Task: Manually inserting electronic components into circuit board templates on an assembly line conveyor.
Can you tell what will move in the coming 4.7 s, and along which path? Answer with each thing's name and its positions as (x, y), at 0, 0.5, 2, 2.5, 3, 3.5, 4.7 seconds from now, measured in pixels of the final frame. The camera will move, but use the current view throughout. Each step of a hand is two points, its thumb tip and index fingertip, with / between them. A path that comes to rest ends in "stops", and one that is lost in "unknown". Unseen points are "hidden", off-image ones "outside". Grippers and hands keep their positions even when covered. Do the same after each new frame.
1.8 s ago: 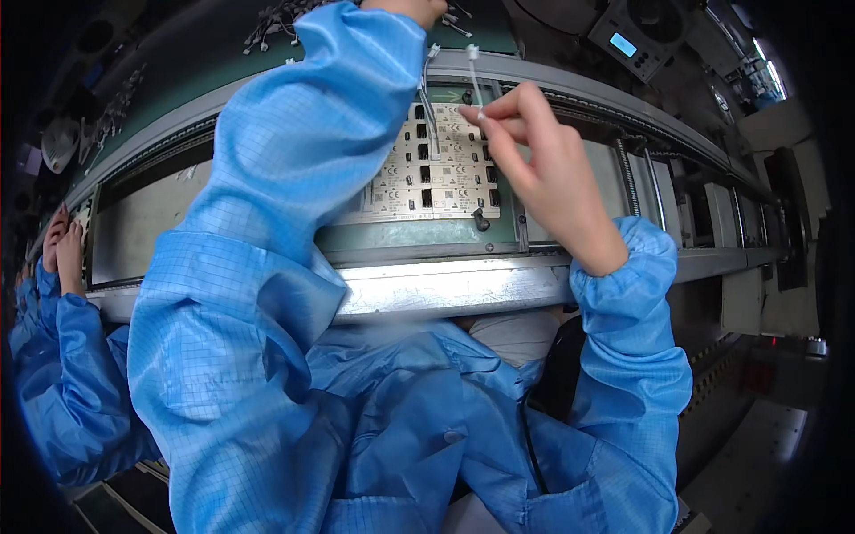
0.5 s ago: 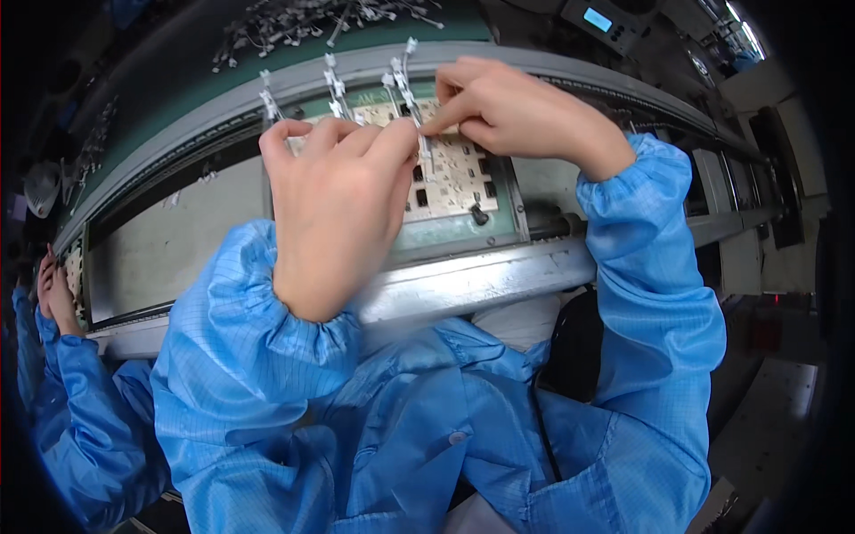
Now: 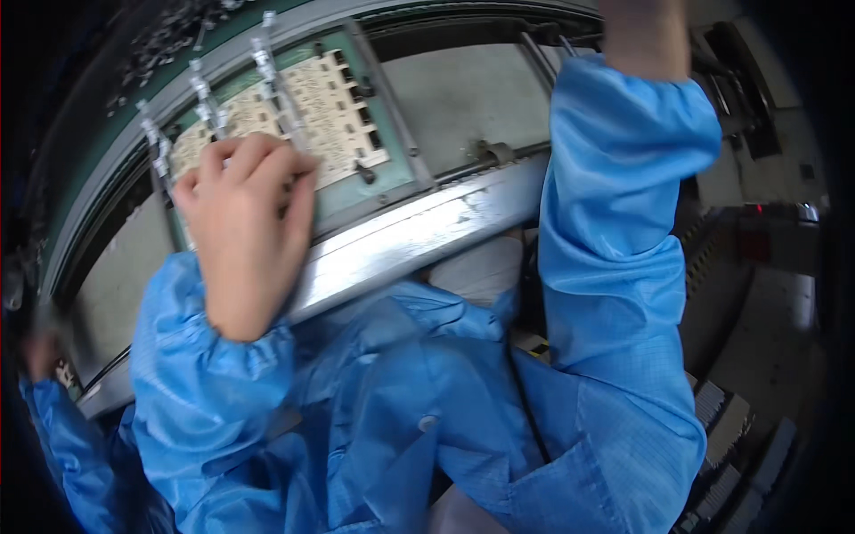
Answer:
left hand: (303, 178)/(302, 170) (285, 184)/(287, 171) (523, 408)/(541, 350) (543, 360)/(547, 339) (311, 253)/(307, 228) (214, 63)/(215, 58) (221, 70)/(202, 76)

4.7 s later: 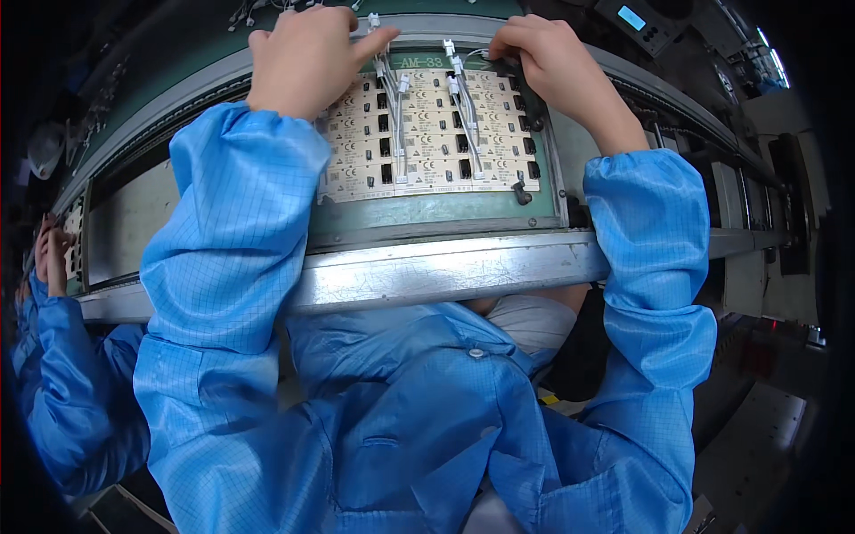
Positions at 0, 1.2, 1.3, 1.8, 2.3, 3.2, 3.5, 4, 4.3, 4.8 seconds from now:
left hand: (371, 36)/(344, 33) (321, 16)/(319, 13) (326, 29)/(298, 34) (313, 21)/(315, 16) (336, 46)/(358, 38) (321, 48)/(349, 32) (338, 33)/(328, 20) (350, 62)/(373, 54) (327, 66)/(363, 54) (327, 68)/(366, 46)
right hand: (522, 45)/(494, 43) (514, 46)/(491, 41) (520, 47)/(496, 42) (511, 39)/(488, 37) (514, 34)/(489, 31) (534, 41)/(504, 34) (538, 37)/(509, 32) (532, 46)/(503, 37) stops

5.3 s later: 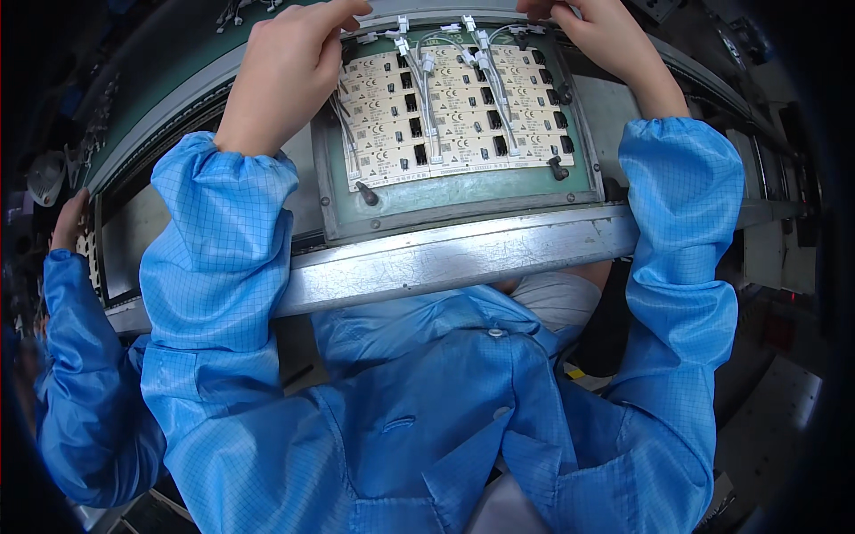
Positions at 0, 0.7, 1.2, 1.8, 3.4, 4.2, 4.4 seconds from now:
green carrier tray with circuit board: (454, 117) (437, 132) (466, 139) (718, 135) (779, 160) (793, 173) (793, 173)
left hand: (335, 29)/(365, 10) outside outside (274, 9)/outside unknown
right hand: (562, 15)/(531, 9) (330, 109)/(319, 124) (369, 106)/(368, 116) (664, 131)/(669, 134) (770, 171)/(770, 170) outside outside

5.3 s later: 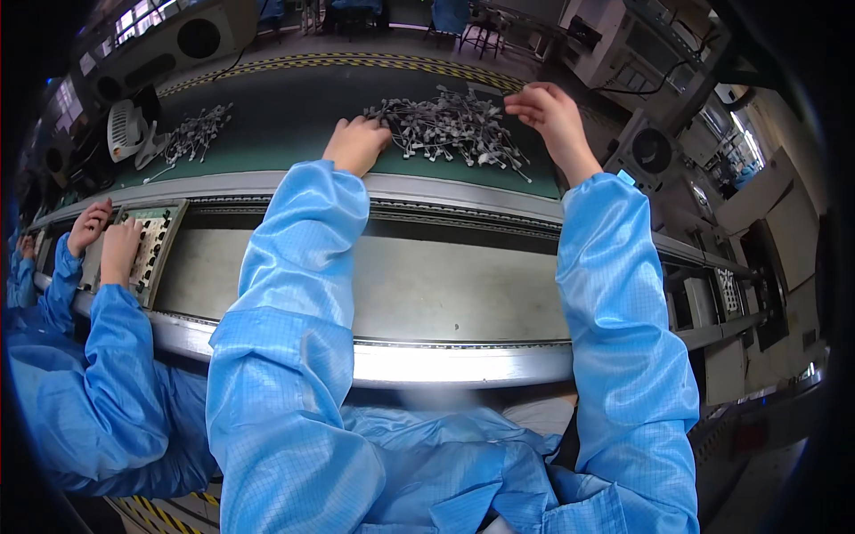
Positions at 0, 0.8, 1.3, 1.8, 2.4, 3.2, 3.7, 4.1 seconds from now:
white connector wire: hidden hidden hidden hidden hidden hidden (425, 90) (399, 97)
left hand: (378, 138)/(384, 133) (349, 114)/(346, 100) (345, 107)/(346, 95) (360, 165)/(367, 157) (405, 181)/(400, 163) (368, 163)/(371, 150) (357, 153)/(365, 135) (356, 153)/(363, 137)
right hand: (526, 89)/(518, 89) (484, 139)/(477, 134) (395, 127)/(396, 125) (397, 133)/(401, 126) (401, 98)/(406, 102) (423, 119)/(424, 117) (435, 105)/(437, 101) (411, 117)/(411, 110)

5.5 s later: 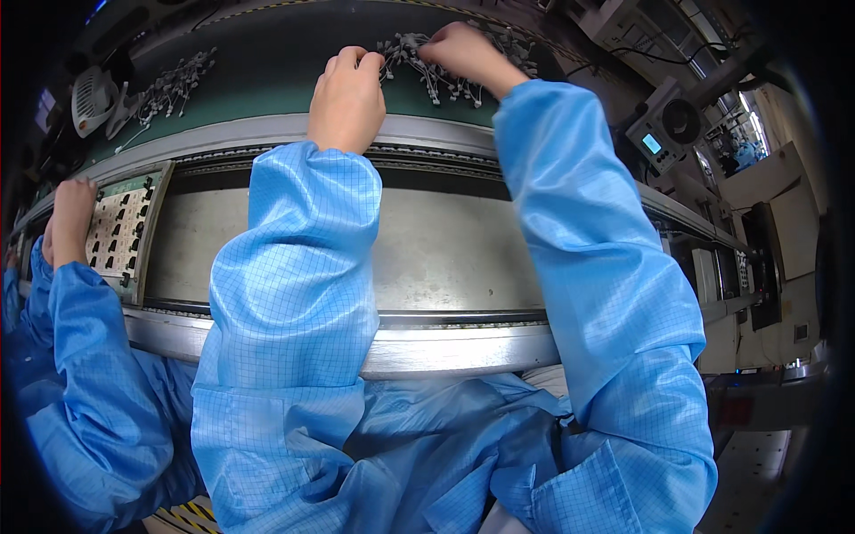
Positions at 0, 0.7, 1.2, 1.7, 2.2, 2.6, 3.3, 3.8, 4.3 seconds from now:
left hand: (375, 84)/(385, 64) (364, 72)/(382, 54) (336, 53)/(342, 35) (341, 55)/(346, 31) (341, 58)/(349, 31) (342, 61)/(350, 33) (346, 66)/(356, 38) (350, 63)/(365, 36) (354, 67)/(374, 43)
right hand: (427, 55)/(437, 57) (553, 133)/(553, 129) (553, 145)/(556, 144) (573, 133)/(577, 132) (571, 90)/(574, 87) (597, 85)/(587, 78) (546, 90)/(544, 84) (572, 54)/(571, 49) (567, 86)/(564, 78)

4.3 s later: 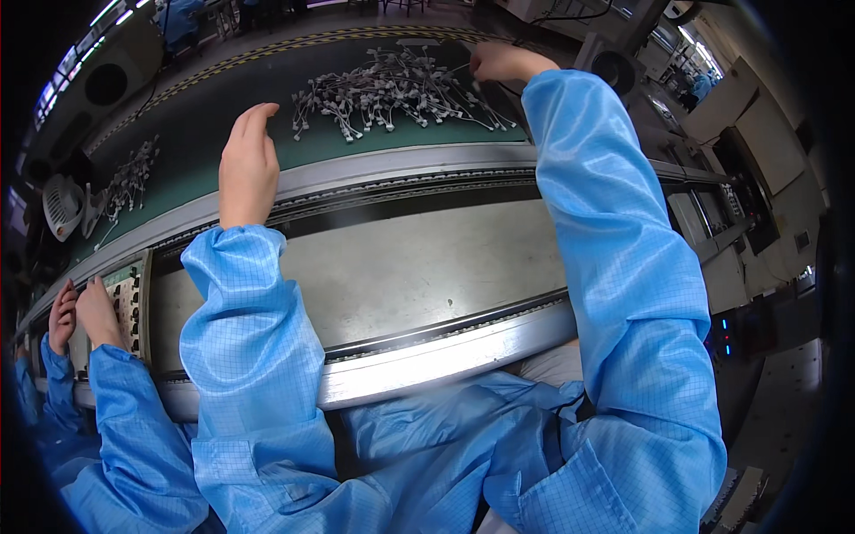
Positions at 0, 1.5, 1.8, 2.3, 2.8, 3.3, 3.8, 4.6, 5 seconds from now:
white connector wire: (460, 67) (439, 274) (450, 243) (467, 232) (470, 205) (487, 181) (546, 137) stops
white connector wire: hidden hidden hidden (387, 112) (353, 131) (401, 128) (449, 127) (448, 112) hidden
left hand: (259, 135)/(270, 106) (434, 135)/(428, 126) (406, 121)/(401, 116) (352, 124)/(346, 109) (322, 124)/(322, 115) (386, 137)/(384, 123) (439, 124)/(437, 119) (435, 113)/(432, 109) (135, 211)/(129, 214)
right hand: (475, 76)/(472, 68) (460, 250)/(451, 245) (477, 230)/(476, 218) (503, 198)/(487, 180) (473, 179)/(473, 179) (505, 168)/(497, 165) (564, 144)/(555, 139) stops

